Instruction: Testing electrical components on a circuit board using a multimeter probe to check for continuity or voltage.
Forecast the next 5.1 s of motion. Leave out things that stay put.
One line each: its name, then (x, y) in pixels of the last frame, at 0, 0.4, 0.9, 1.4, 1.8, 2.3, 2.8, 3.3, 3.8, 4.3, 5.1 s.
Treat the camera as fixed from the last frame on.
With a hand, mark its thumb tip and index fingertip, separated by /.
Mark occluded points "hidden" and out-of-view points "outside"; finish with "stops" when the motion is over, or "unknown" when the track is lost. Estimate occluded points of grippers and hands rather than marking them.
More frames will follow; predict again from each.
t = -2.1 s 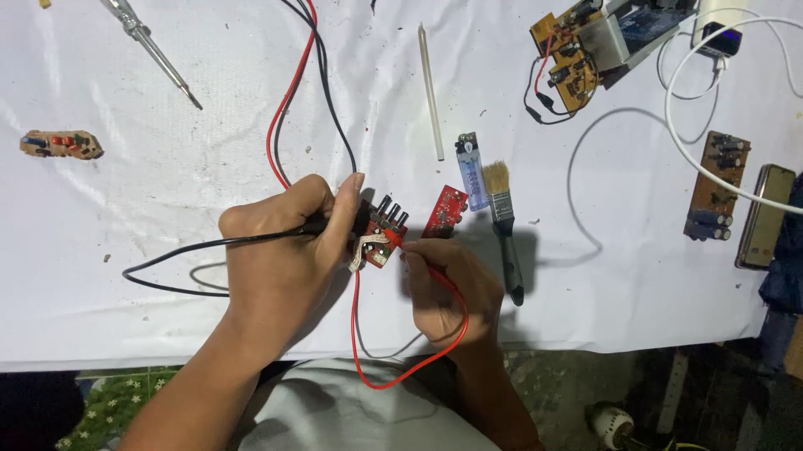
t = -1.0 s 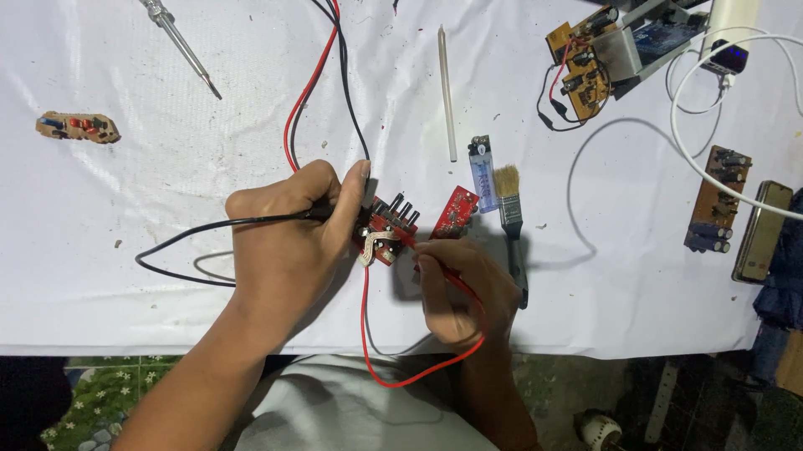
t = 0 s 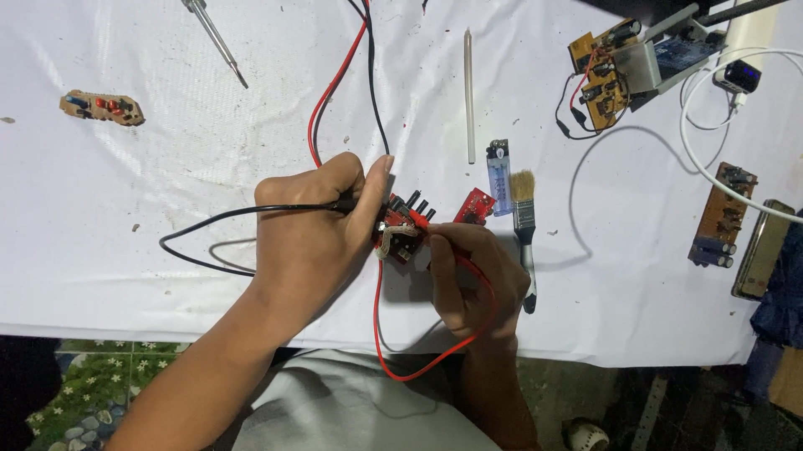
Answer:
black multimeter probe: (341, 204) (341, 204) (332, 211) (335, 207) (326, 205) (314, 231) (328, 258) (329, 253) (326, 254) (325, 251) (326, 247)
red multimeter probe: (429, 229) (429, 229) (430, 250) (426, 242) (445, 257) (430, 273) (426, 272) (428, 272) (428, 271) (442, 253) (439, 254)
left hand: (382, 161)/(336, 215) (382, 160)/(336, 213) (376, 170)/(331, 225) (378, 165)/(333, 222) (373, 163)/(326, 221) (363, 183)/(324, 240) (367, 213)/(324, 272) (366, 208)/(322, 270) (363, 209)/(324, 266) stops
right hand: (444, 237)/(435, 232) (446, 237)/(437, 235) (448, 256)/(441, 253) (446, 249)/(435, 245) (467, 262)/(458, 259) (444, 283)/(439, 281) (437, 280)/(436, 282) (437, 281)/(438, 282) (440, 283)/(439, 280) (459, 274)/(457, 263) (453, 271)/(450, 267)

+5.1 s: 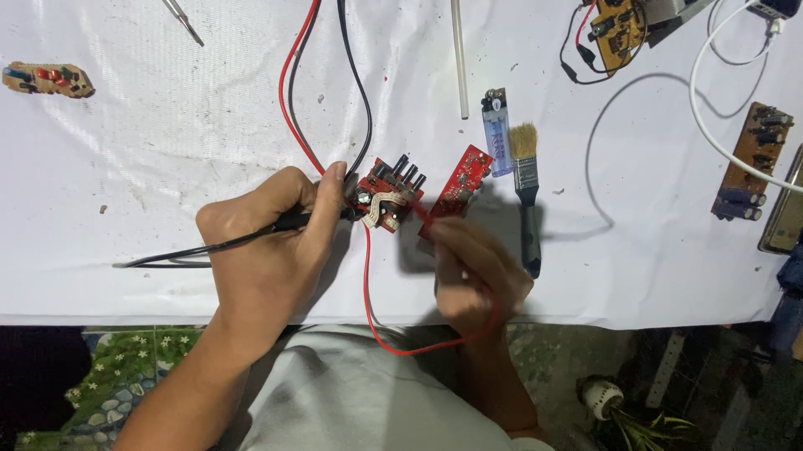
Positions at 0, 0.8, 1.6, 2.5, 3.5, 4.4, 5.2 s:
black multimeter probe: (297, 219) (296, 217) (294, 220) (287, 222) (287, 231) (317, 245) (337, 240)
red multimeter probe: (429, 220) (433, 200) (404, 244) (406, 239) (407, 237) (420, 244) (430, 241)
left hand: (332, 170)/(292, 238) (333, 168)/(297, 232) (331, 170)/(299, 233) (327, 168)/(298, 230) (317, 171)/(293, 240) (353, 191)/(336, 253) (370, 188)/(339, 255)
right hand: (445, 239)/(441, 234) (451, 219)/(447, 213) (420, 254)/(413, 254) (422, 252)/(415, 250) (426, 248)/(418, 249) (445, 255)/(435, 254) (455, 251)/(445, 253)

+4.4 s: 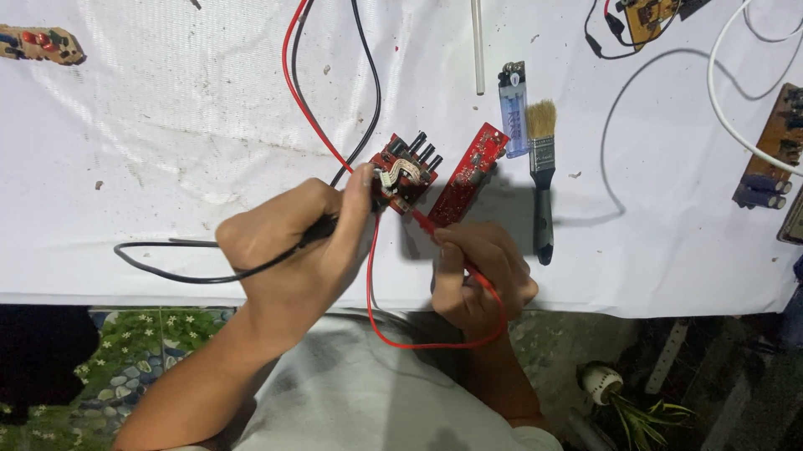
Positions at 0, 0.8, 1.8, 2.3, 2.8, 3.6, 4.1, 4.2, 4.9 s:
black multimeter probe: (322, 227) (344, 222) (340, 227) (361, 235) (351, 250) (329, 251) stops
red multimeter probe: (430, 228) (441, 226) (443, 226) (446, 226) (437, 220) (413, 218) stops
left hand: (361, 170)/(343, 236) (379, 167)/(345, 238) (381, 172)/(348, 238) (397, 184)/(357, 251) (372, 189)/(345, 267) (346, 189)/(332, 262) stops
right hand: (456, 240)/(445, 239) (467, 236)/(456, 238) (470, 237)/(459, 235) (475, 232)/(460, 233) (458, 233)/(450, 230) (431, 231)/(427, 230) (425, 237)/(422, 230) stops

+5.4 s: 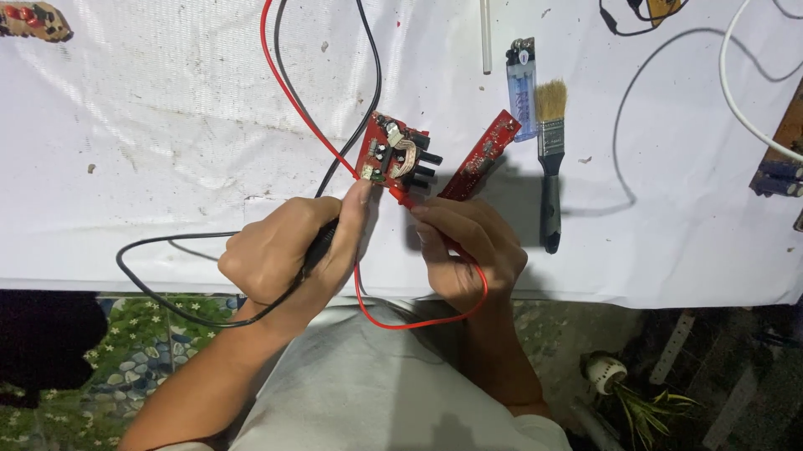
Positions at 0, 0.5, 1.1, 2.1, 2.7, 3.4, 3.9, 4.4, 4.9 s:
black multimeter probe: (325, 237) (321, 237) (320, 235) (316, 236) (341, 240) (358, 242) (348, 239) (332, 247) (302, 237)
red multimeter probe: (409, 203) (408, 205) (409, 205) (412, 206) (437, 216) (438, 213) (445, 220) (437, 226) (418, 212)
left hand: (358, 181)/(341, 223) (346, 178)/(338, 226) (340, 177)/(335, 226) (339, 178)/(336, 219) (370, 188)/(358, 235) (388, 189)/(370, 245) (385, 187)/(371, 231) (367, 189)/(357, 235) (326, 173)/(327, 223)
right hand: (422, 218)/(423, 214) (421, 222)/(422, 217) (421, 223)/(421, 216) (427, 224)/(426, 216) (466, 228)/(459, 227) (471, 225)/(458, 223) (473, 233)/(452, 228) (454, 248)/(438, 240) (427, 242)/(420, 224)

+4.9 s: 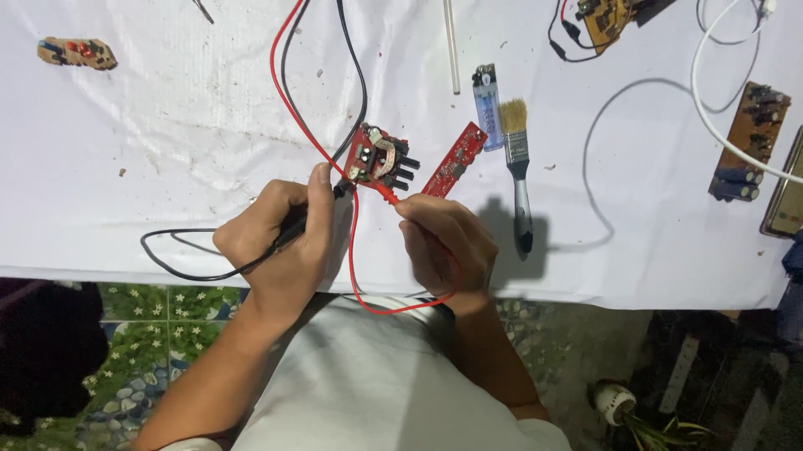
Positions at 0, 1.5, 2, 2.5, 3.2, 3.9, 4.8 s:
black multimeter probe: (296, 222) (293, 219) (290, 228) (287, 236) (311, 255) (335, 268) (327, 267)
red multimeter probe: (395, 200) (432, 176) (422, 206) (408, 218) (396, 230) (397, 233) (404, 235)
square red circuit board with knobs and ribbon cable: (378, 158) (379, 155) (371, 161) (366, 174) (367, 186) stops
left hand: (317, 168)/(318, 212) (314, 170)/(315, 214) (312, 178)/(316, 220) (311, 178)/(312, 219) (339, 209)/(336, 244) (362, 225)/(354, 257) (348, 223)/(343, 257)
right hand: (403, 227)/(397, 211) (445, 194)/(441, 184) (442, 220)/(431, 212) (425, 231)/(417, 226) (410, 240)/(406, 238) (410, 248)/(403, 245) (422, 248)/(413, 244)

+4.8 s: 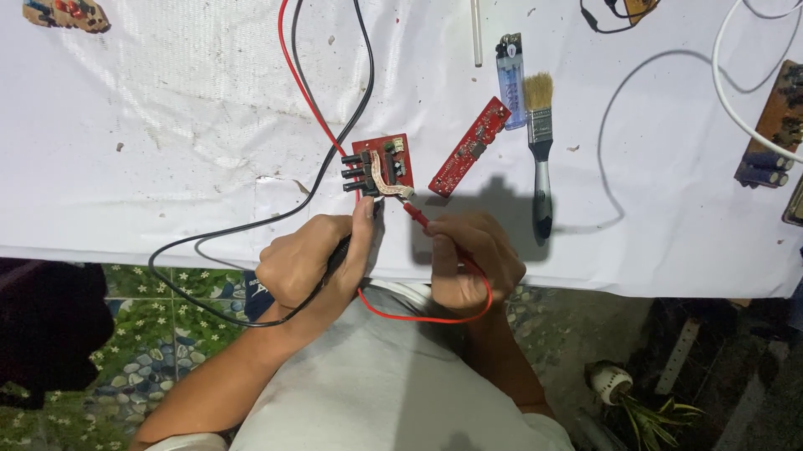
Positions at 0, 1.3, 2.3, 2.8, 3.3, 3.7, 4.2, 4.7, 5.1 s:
black multimeter probe: (340, 252) (343, 242) (331, 242) (332, 269) (318, 258) (311, 228) (308, 225) stops
red multimeter probe: (422, 219) (431, 213) (431, 188) (411, 224) (385, 182) (398, 196) stops
square red circuit board with knobs and ribbon cable: (381, 167) (381, 167) (381, 167) (378, 188) (369, 146) stops
left hand: (363, 206)/(357, 241) (371, 190)/(365, 227) (358, 192)/(354, 230) (368, 217)/(361, 255) (344, 208)/(346, 244) (336, 172)/(333, 211) (332, 173)/(329, 207) stops
right hand: (440, 233)/(431, 228) (453, 221)/(442, 222) (449, 208)/(444, 197) (424, 227)/(419, 225) (402, 203)/(392, 193) (413, 213)/(408, 205) stops

